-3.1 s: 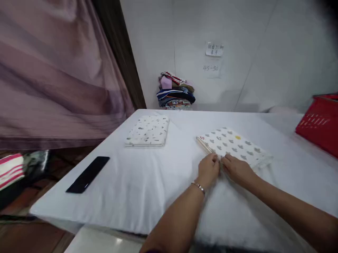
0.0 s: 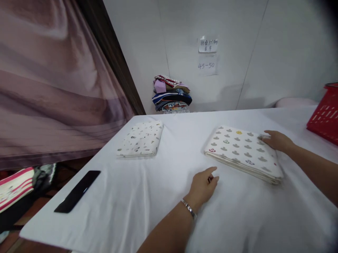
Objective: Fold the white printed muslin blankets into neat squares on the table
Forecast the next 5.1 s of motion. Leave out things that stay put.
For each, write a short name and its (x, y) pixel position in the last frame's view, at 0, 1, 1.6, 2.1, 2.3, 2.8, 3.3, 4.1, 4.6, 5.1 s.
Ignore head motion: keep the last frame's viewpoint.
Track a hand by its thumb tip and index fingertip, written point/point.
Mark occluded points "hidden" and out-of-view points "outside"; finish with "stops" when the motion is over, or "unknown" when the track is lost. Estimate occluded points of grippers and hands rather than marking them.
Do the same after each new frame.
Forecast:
white muslin blanket with grey bunny print: (243, 152) (242, 152) (244, 165) (247, 170) (247, 170) (246, 169) (245, 168) stops
left hand: (217, 179)/(218, 169) (209, 161)/(210, 152) (208, 184)/(210, 172) (208, 181)/(214, 173) (209, 181)/(214, 173) (211, 180)/(214, 175) (211, 180)/(214, 174) (211, 180)/(214, 174) (210, 181)/(215, 173) (205, 181)/(213, 173)
right hand: (261, 137)/(262, 132) (267, 176)/(250, 163) (251, 196)/(238, 182) (234, 186)/(225, 180) (233, 200)/(224, 194) (230, 193)/(222, 182) (224, 191)/(216, 182) (225, 187)/(219, 176) (220, 184)/(217, 179) (219, 182)/(216, 179)

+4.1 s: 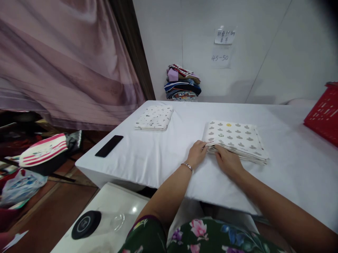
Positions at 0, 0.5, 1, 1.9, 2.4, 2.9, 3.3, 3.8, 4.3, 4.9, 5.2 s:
left hand: (207, 147)/(211, 144) (207, 147)/(211, 144) (203, 148)/(210, 144) (203, 149)/(211, 142) (212, 153)/(213, 143) (210, 151)/(214, 142) (210, 149)/(213, 147) (217, 152)/(219, 152) (221, 151)/(223, 152) (221, 151)/(220, 153) (223, 151)/(222, 152)
right hand: (217, 152)/(214, 146) (214, 151)/(212, 149) (213, 150)/(212, 150) (213, 152)/(211, 150) (224, 155)/(223, 152) (227, 156)/(225, 152) (226, 153)/(226, 153) (228, 152)/(225, 152) (227, 151)/(226, 151) (235, 144)/(229, 140) (226, 140)/(224, 134)

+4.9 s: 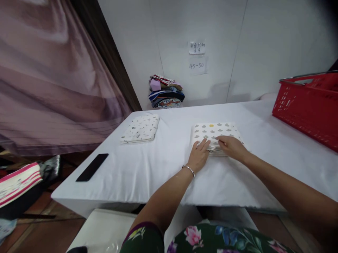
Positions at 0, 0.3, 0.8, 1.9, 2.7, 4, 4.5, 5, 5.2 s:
left hand: (208, 153)/(207, 154) (210, 152)/(209, 152) (211, 153)/(211, 154) (227, 152)/(227, 151) (233, 154)/(233, 156) (196, 153)/(195, 147) (194, 156)/(195, 144) (193, 156)/(200, 146) (193, 156)/(200, 147)
right hand: (219, 143)/(213, 141) (211, 141)/(209, 135) (210, 140)/(208, 134) (215, 138)/(212, 132) (217, 138)/(214, 131) (212, 153)/(204, 146) (210, 151)/(204, 141) (194, 136)/(191, 129) (195, 136)/(191, 129)

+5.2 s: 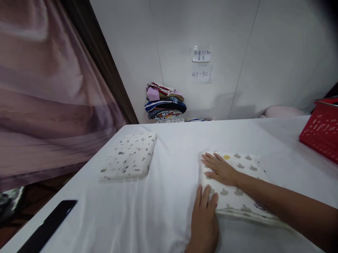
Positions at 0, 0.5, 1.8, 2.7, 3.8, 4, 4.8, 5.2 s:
white muslin blanket with grey bunny print: (236, 185) (237, 182) (238, 182) (240, 180) (234, 187) (232, 189) stops
left hand: (208, 214)/(217, 196) (208, 213)/(222, 199) (208, 211)/(223, 200) (207, 210)/(221, 198) (188, 167)/(187, 160) (193, 178)/(193, 175) (203, 193)/(206, 196) (203, 193)/(206, 198)
right hand: (207, 174)/(201, 161) (212, 168)/(205, 156) (231, 165)/(227, 152) (243, 160)/(240, 152) unknown

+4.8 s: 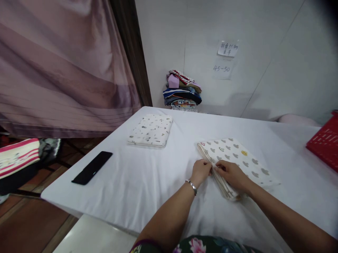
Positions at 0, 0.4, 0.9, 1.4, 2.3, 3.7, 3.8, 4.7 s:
left hand: (210, 166)/(211, 168) (210, 166)/(211, 169) (210, 166)/(212, 170) (210, 166)/(212, 169) (202, 150)/(204, 149) (214, 164)/(213, 168) (212, 162)/(211, 165) (199, 146)/(201, 146)
right hand: (217, 168)/(216, 170) (218, 167)/(217, 170) (219, 169)/(218, 171) (216, 174)/(217, 172) (221, 170)/(219, 168) (218, 175)/(217, 167) (219, 177)/(216, 165) (221, 176)/(213, 163)

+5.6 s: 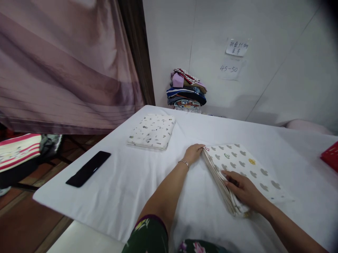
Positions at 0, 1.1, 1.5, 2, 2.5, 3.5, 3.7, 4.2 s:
white muslin blanket with grey bunny print: (241, 176) (241, 174) (241, 173) (237, 174) (238, 174) (248, 181) (248, 182) (243, 179)
left hand: (202, 149)/(206, 147) (202, 152)/(207, 147) (202, 151)/(206, 147) (202, 151)/(200, 146) (215, 154)/(206, 144) (234, 206)/(241, 199) (235, 208)/(238, 199) (238, 204)/(239, 199)
right hand: (226, 182)/(221, 173) (222, 200)/(215, 183) (231, 200)/(227, 179) (266, 177)/(265, 170) unknown

